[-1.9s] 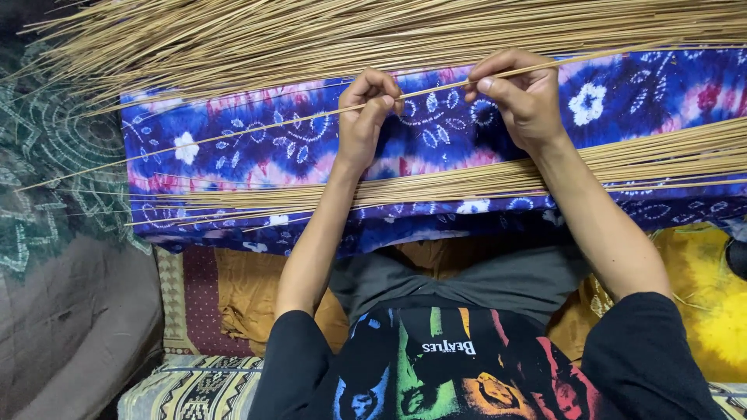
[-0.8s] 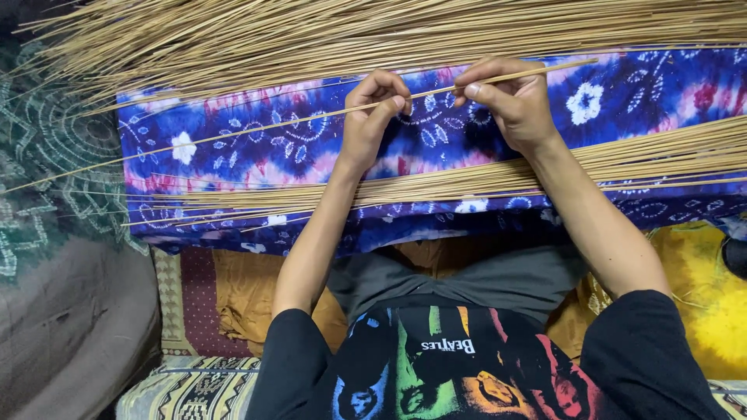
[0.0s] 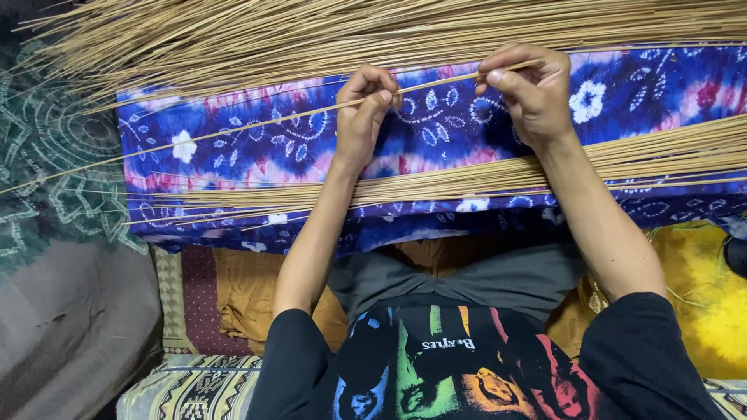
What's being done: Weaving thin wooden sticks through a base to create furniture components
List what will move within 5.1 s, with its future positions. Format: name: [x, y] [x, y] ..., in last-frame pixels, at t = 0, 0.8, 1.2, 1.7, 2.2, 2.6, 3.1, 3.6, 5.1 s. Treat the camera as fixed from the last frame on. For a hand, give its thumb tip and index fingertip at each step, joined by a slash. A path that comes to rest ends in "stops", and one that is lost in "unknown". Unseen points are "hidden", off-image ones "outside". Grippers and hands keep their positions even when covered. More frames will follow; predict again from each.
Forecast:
thin wooden stick: [280, 120] [256, 133] [249, 136] [245, 136] [246, 136] [245, 135] [245, 137] [235, 133] [245, 133]
left hand: [389, 97]/[390, 89] [414, 103]/[413, 93] [417, 106]/[418, 95] [408, 105]/[407, 96] [414, 107]/[415, 98] [414, 104]/[413, 96] [415, 103]/[414, 95] [418, 105]/[419, 96] [413, 98]/[417, 89]
right hand: [488, 78]/[489, 67] [462, 91]/[452, 83] [456, 104]/[455, 86] [473, 91]/[474, 79] [487, 79]/[481, 81] [460, 96]/[460, 88] [474, 77]/[472, 83] [463, 88]/[464, 87] [473, 85]/[474, 69]

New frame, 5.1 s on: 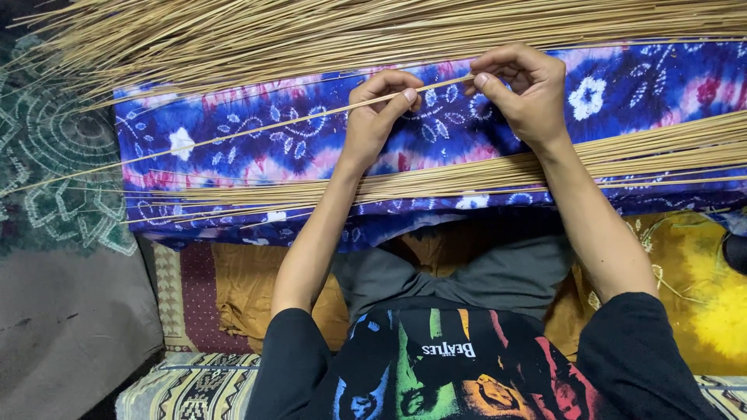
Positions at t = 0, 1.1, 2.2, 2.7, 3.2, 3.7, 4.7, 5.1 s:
thin wooden stick: [245, 132] [236, 124] [238, 120] [238, 123] [238, 121] [242, 125] [286, 122] [284, 111]
left hand: [415, 95]/[419, 86] [413, 91]/[418, 82] [411, 86]/[417, 78] [416, 86]/[420, 78] [412, 87]/[418, 79] [412, 90]/[417, 78] [401, 83]/[407, 75] [388, 77]/[394, 67]
right hand: [476, 81]/[477, 65] [467, 85]/[467, 71] [478, 76]/[476, 68] [476, 74]/[472, 75] [466, 83]/[462, 68] [475, 79]/[474, 66] [515, 44]/[513, 37] [521, 41]/[518, 37]

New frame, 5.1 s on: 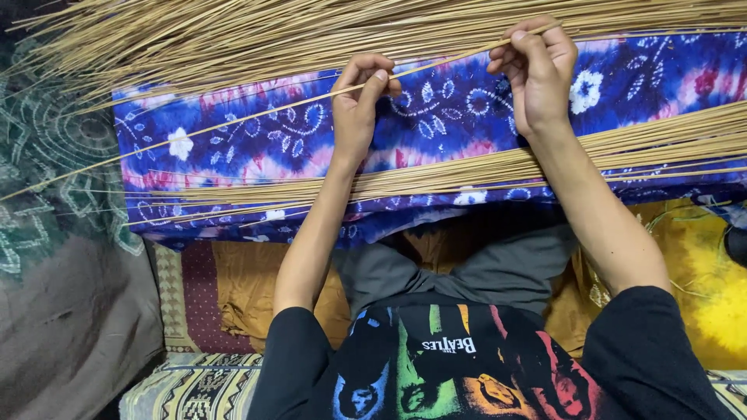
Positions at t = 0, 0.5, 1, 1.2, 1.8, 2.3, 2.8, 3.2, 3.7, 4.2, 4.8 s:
thin wooden stick: [280, 110] [276, 95] [271, 60] [273, 64] [253, 126] [252, 119] [252, 111] [252, 117] [252, 120] [251, 106] [246, 119]
left hand: [385, 74]/[390, 64] [407, 66]/[416, 60] [421, 48]/[433, 45] [413, 50]/[427, 46] [418, 88]/[421, 78] [408, 77]/[411, 70] [408, 74]/[410, 66] [412, 78]/[415, 69] [419, 78]/[419, 70] [411, 73]/[413, 61] [408, 69]/[409, 57]
right hand: [518, 36]/[515, 32] [533, 39]/[526, 37] [546, 36]/[535, 35] [540, 36]/[531, 35] [458, 77]/[450, 70] [479, 59]/[475, 57] [481, 60]/[478, 53] [488, 58]/[486, 58] [493, 59]/[492, 56] [497, 46]/[498, 50] [527, 31]/[531, 40]

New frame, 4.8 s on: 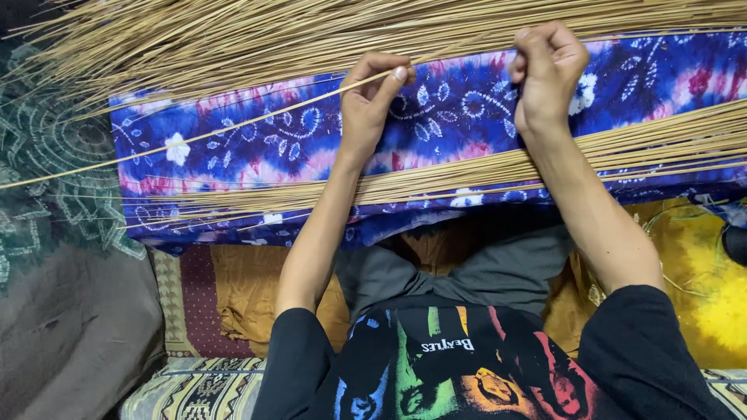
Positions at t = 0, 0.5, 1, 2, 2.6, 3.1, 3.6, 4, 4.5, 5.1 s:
thin wooden stick: [245, 124] [239, 105] [281, 96] [439, 113] [439, 152] [439, 152] [439, 152] [439, 152] [439, 152] hidden
thin wooden stick: hidden hidden hidden [481, 212] [481, 212] [468, 241] [466, 234] [463, 201] hidden hidden
thin wooden stick: hidden hidden hidden hidden [494, 225] [494, 225] [486, 233] [484, 203] hidden hidden
left hand: [405, 73]/[405, 62] [415, 83]/[418, 70] [394, 74]/[396, 62] [227, 150]/[237, 146] [254, 179]/[267, 197] [443, 242]/[447, 237] [412, 247]/[422, 239] [338, 218]/[343, 208] [371, 203]/[360, 149] [348, 190]/[347, 187]
right hand: [521, 35]/[525, 44] [469, 59]/[473, 50] [487, 48]/[490, 41] [696, 55]/[691, 55] [736, 119]/[695, 148] [496, 248]/[494, 237] [505, 225]/[512, 226] [597, 202]/[596, 192] [540, 167]/[541, 126] [564, 177]/[550, 160]

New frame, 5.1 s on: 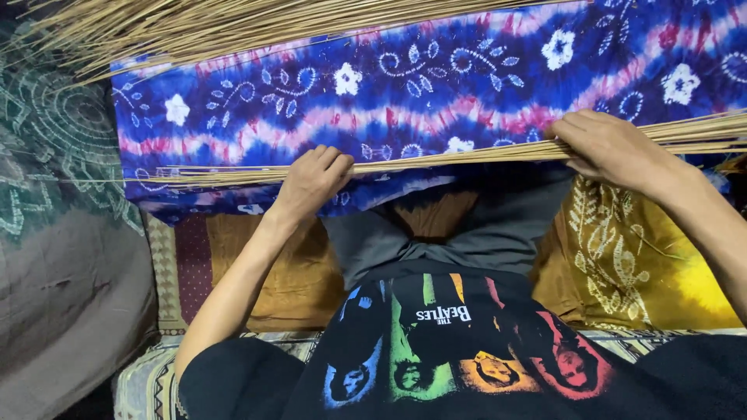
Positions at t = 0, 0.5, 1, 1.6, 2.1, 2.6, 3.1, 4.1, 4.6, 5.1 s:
small bundle of thin wooden sticks: [455, 159] [453, 93] [449, 67] [447, 71] [443, 70] [439, 56] [439, 76] stops
left hand: [348, 164]/[346, 161] [328, 138]/[316, 133] [333, 115]/[325, 107] [340, 120]/[326, 112] [336, 115]/[329, 106] [337, 99]/[327, 90] [335, 126]/[329, 109] [337, 115]/[326, 105] [339, 117]/[325, 109] [335, 122]/[325, 109]
right hand: [566, 151]/[552, 134] [594, 79]/[582, 62] [547, 67]/[545, 54] [541, 66]/[544, 56] [539, 64]/[539, 52] [556, 44]/[552, 27] [538, 69]/[535, 55] [543, 64]/[544, 49] [540, 62]/[540, 49] [539, 67]/[540, 54]

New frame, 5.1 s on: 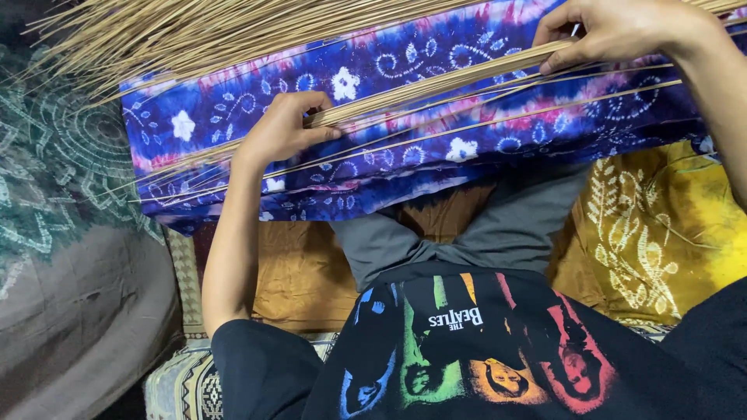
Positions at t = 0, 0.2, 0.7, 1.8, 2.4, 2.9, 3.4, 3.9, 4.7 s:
left hand: [339, 135]/[329, 123] [341, 134]/[330, 124] [334, 123]/[328, 111] [338, 132]/[327, 124] [339, 132]/[330, 117] [340, 125]/[326, 119] [360, 117]/[354, 118] [357, 126]/[352, 116] [361, 120]/[350, 109]
right hand: [546, 73]/[547, 59] [548, 72]/[550, 62] [555, 63]/[552, 54] [542, 74]/[541, 61] [541, 71]/[542, 55] [540, 75]/[543, 64] [522, 75]/[525, 69] [515, 80]/[513, 67] [510, 77]/[511, 62]

